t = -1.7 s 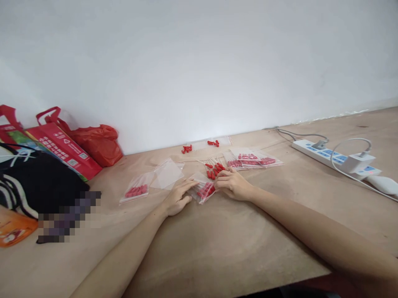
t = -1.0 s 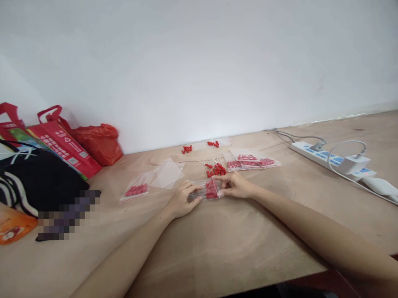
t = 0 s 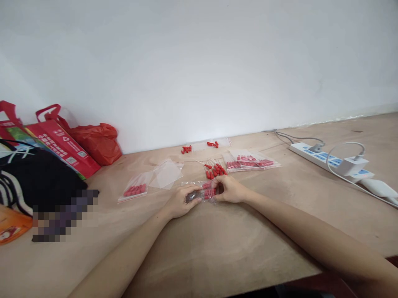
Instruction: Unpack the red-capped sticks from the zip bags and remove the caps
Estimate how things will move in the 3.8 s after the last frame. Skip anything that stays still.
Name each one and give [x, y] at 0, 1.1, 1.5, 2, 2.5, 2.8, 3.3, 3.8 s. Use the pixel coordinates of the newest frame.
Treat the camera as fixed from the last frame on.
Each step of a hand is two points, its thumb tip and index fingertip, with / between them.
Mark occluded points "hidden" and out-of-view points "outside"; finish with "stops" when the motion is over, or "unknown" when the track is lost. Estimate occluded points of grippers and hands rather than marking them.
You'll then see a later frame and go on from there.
bunch of red-capped sticks: [210, 190] [219, 189] [239, 154] [225, 164] hidden hidden hidden hidden
bunch of red-capped sticks: hidden [204, 186] [204, 186] [204, 186] [204, 186] [205, 190] [210, 194] [238, 161]
left hand: [200, 199]/[204, 190] [199, 198]/[202, 190] [199, 199]/[203, 190] [199, 199]/[203, 190] [199, 197]/[200, 187] [200, 201]/[204, 191] [200, 201]/[204, 189] [198, 199]/[193, 197]
right hand: [213, 201]/[214, 193] [223, 196]/[222, 189] [242, 157]/[242, 155] [224, 165]/[225, 161] [219, 184]/[217, 185] [211, 192]/[210, 187] [213, 199]/[217, 194] [243, 158]/[246, 156]

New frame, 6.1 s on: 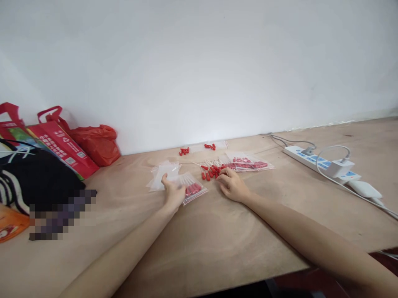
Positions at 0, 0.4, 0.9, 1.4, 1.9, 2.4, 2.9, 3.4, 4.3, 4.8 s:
clear zip bag: hidden [189, 189] [190, 185] [189, 184] [189, 183] [188, 183] [195, 189] [206, 195] stops
right hand: [222, 184]/[216, 182] [209, 193]/[205, 188] [208, 188]/[207, 190] [208, 189]/[206, 191] [201, 189]/[202, 192] [200, 191]/[200, 194] [207, 197]/[208, 200] [218, 194]/[214, 191] [214, 195]/[215, 192] [219, 189]/[218, 183]

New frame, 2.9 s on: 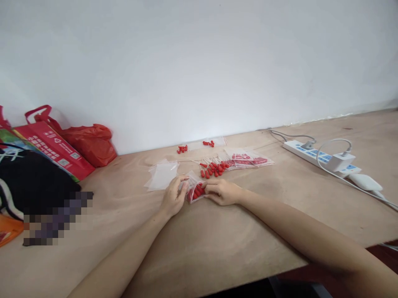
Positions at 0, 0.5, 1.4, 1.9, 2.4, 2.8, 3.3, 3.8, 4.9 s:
clear zip bag: [193, 188] [205, 194] [205, 192] [203, 192] [198, 194] [197, 195] [197, 195] [192, 196] [192, 196]
bunch of red-capped sticks: hidden hidden [211, 188] [214, 185] [230, 159] [208, 164] hidden hidden hidden
red-capped stick: hidden hidden hidden hidden [214, 191] [214, 191] [214, 191] [214, 193] [204, 170]
left hand: [186, 183]/[189, 180] [200, 201]/[200, 191] [197, 197]/[197, 193] [196, 197]/[196, 191] [189, 201]/[189, 193] [189, 202]/[189, 192] [189, 203]/[189, 192] [185, 174]/[185, 171] [189, 174]/[187, 175]
right hand: [206, 195]/[207, 198] [218, 193]/[213, 189] [214, 193]/[214, 190] [218, 187]/[217, 180] [235, 156]/[237, 155] [208, 165]/[205, 164] [213, 170]/[211, 169] [214, 194]/[216, 194] [203, 167]/[208, 169]

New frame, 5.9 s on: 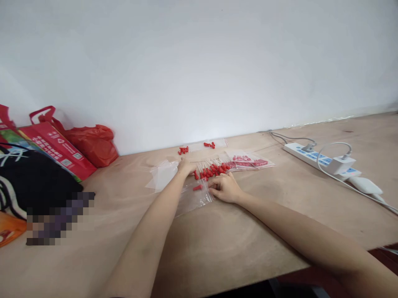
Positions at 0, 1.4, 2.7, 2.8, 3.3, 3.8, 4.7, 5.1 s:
clear zip bag: [193, 197] [196, 199] [164, 178] [163, 177] hidden hidden hidden hidden
clear zip bag: hidden hidden [242, 161] [242, 161] [214, 180] [199, 206] stops
red-capped stick: [197, 189] [226, 164] hidden hidden hidden hidden hidden hidden
right hand: [210, 190]/[209, 190] [229, 164]/[230, 163] [244, 160]/[243, 162] [246, 157]/[245, 160] [230, 166]/[233, 171] [215, 194]/[215, 198] [217, 200]/[212, 192] [213, 202]/[211, 193]

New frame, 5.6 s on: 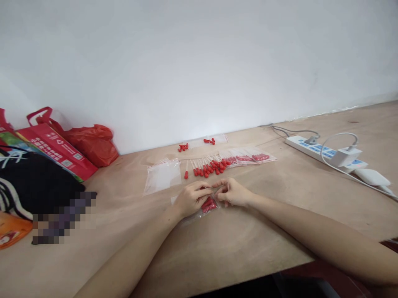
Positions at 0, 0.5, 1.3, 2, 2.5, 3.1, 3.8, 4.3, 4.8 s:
clear zip bag: [200, 205] [199, 205] [194, 207] [202, 199] [201, 195] [201, 194] [202, 196] [199, 202] [199, 202]
bunch of red-capped sticks: hidden hidden hidden hidden hidden [208, 192] [220, 182] [218, 152] [197, 166]
left hand: [209, 194]/[213, 195] [205, 191]/[210, 194] [202, 192]/[205, 194] [203, 208]/[205, 189] [201, 203]/[204, 189] [200, 203]/[202, 186] [199, 203]/[201, 190] [196, 183]/[193, 173] [195, 177]/[193, 163]
right hand: [216, 200]/[212, 189] [219, 198]/[210, 195] [216, 200]/[216, 201] [217, 198]/[206, 192] [212, 198]/[211, 192] [211, 200]/[212, 192] [226, 185]/[222, 180] [224, 150]/[225, 149] [199, 170]/[195, 166]

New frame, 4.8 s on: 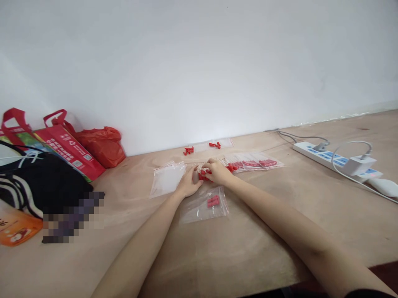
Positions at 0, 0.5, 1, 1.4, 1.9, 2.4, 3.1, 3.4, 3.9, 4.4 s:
clear zip bag: [206, 206] [206, 206] [207, 202] [208, 203] [208, 202] [209, 204] [161, 179] [161, 181] [149, 190] [145, 195]
clear zip bag: hidden hidden hidden hidden hidden hidden hidden hidden [255, 162] [233, 160]
bunch of red-capped sticks: [210, 202] [210, 202] [211, 200] [219, 200] [242, 164] [215, 166] hidden hidden hidden hidden
left hand: [202, 181]/[200, 166] [197, 183]/[200, 170] [211, 211]/[214, 196] [211, 212]/[212, 192] [212, 214]/[222, 205] [203, 198]/[201, 194] [156, 177]/[152, 181] [160, 179]/[151, 174] [175, 185]/[174, 178] [168, 177]/[167, 168]
right hand: [205, 174]/[202, 170] [228, 182]/[226, 181] [217, 206]/[218, 201] [225, 207]/[223, 200] [252, 159]/[250, 157] [215, 166]/[210, 163] [246, 169]/[245, 164] [247, 169]/[245, 165] [255, 164]/[254, 166] [252, 155]/[255, 162]

